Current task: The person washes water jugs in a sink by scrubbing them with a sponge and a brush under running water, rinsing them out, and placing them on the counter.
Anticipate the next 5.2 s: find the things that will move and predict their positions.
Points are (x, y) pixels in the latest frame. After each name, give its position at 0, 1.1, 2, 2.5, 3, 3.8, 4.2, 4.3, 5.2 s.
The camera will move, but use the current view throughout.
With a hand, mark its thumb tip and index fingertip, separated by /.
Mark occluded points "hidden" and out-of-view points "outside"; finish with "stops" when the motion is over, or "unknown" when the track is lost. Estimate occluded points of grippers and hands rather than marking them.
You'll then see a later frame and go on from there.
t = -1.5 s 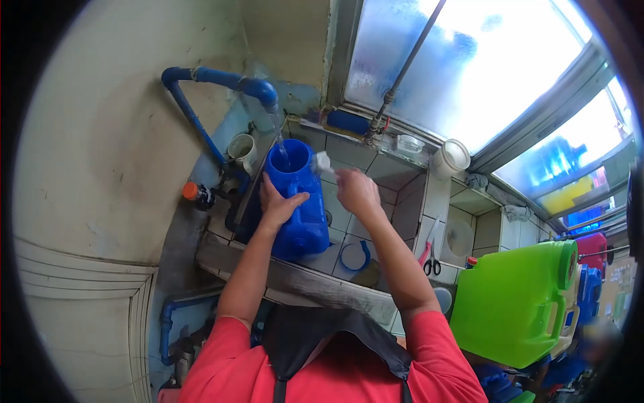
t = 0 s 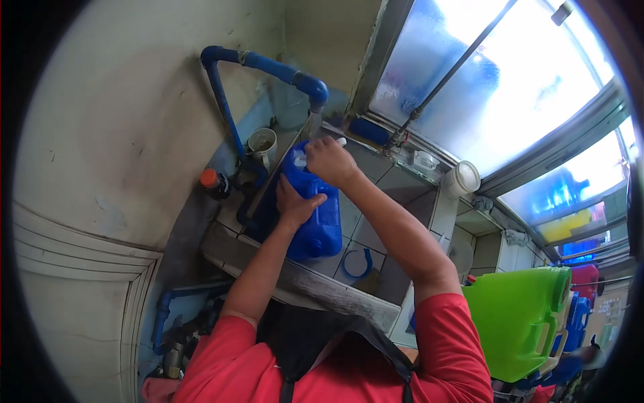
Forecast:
blue water jug: (310, 207) (326, 204) (401, 197) (366, 218) (394, 196) (404, 218) (414, 211) (420, 211) (422, 213)
white scrub brush: (305, 157) (448, 213) (451, 224) stops
beige water jug: (560, 332) (560, 332) (560, 332) (560, 332) (560, 332) (560, 332) (547, 335) (548, 336) (546, 342)
left hand: (323, 196)/(281, 173) (338, 158)/(324, 160) (322, 207)/(325, 188) (276, 156)/(283, 157) (300, 162)/(312, 165) (331, 181)/(350, 186) (332, 162)/(351, 170) (337, 158)/(357, 167) (340, 141)/(353, 146)
right hand: (320, 157)/(320, 154) (442, 225)/(444, 228) (459, 219)/(445, 202) (443, 197)/(429, 207) (488, 182)/(469, 147) (557, 305)/(572, 298) (554, 345)/(562, 345) (555, 345)/(563, 345) (572, 335)/(572, 339)

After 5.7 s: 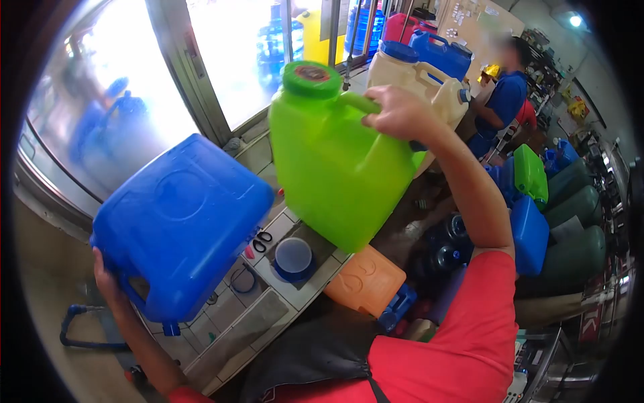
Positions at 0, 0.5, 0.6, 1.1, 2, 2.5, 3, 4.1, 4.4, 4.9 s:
blue water jug: (181, 230) (261, 199) (281, 190) (328, 166) (322, 161) stops
lime green water jug: (340, 161) (374, 131) (375, 130) (394, 108) (385, 114) stops
blue jug cap: (294, 258) (294, 258) (294, 258) (294, 258) (295, 261) (217, 116) hidden (277, 84) stops
left hand: (93, 249)/(105, 241) (192, 126)/(202, 130) (239, 109)/(242, 119) (328, 91)/(304, 99) (294, 267)/(284, 243) (228, 125)/(215, 109) (304, 99)/(283, 66) (205, 330)/(199, 327) (207, 330)/(203, 329) (207, 329)/(204, 330)
right hand: (368, 124)/(369, 106) (392, 97)/(394, 79) (392, 95)/(393, 78) (403, 98)/(401, 82) (390, 229)/(396, 221) (363, 283)/(369, 277) (331, 299)/(332, 294) (403, 134)/(412, 120) (444, 6)/outside (369, 90)/(369, 92)

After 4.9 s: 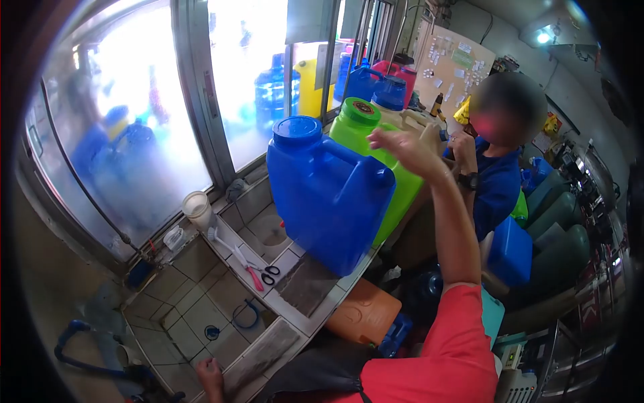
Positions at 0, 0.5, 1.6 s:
blue water jug: (327, 196) (351, 202) (469, 261)
blue jug cap: (298, 130) (322, 130) (462, 202)
right hand: (376, 138)/(372, 139) (401, 182)/(395, 166) (515, 243)/(514, 228)

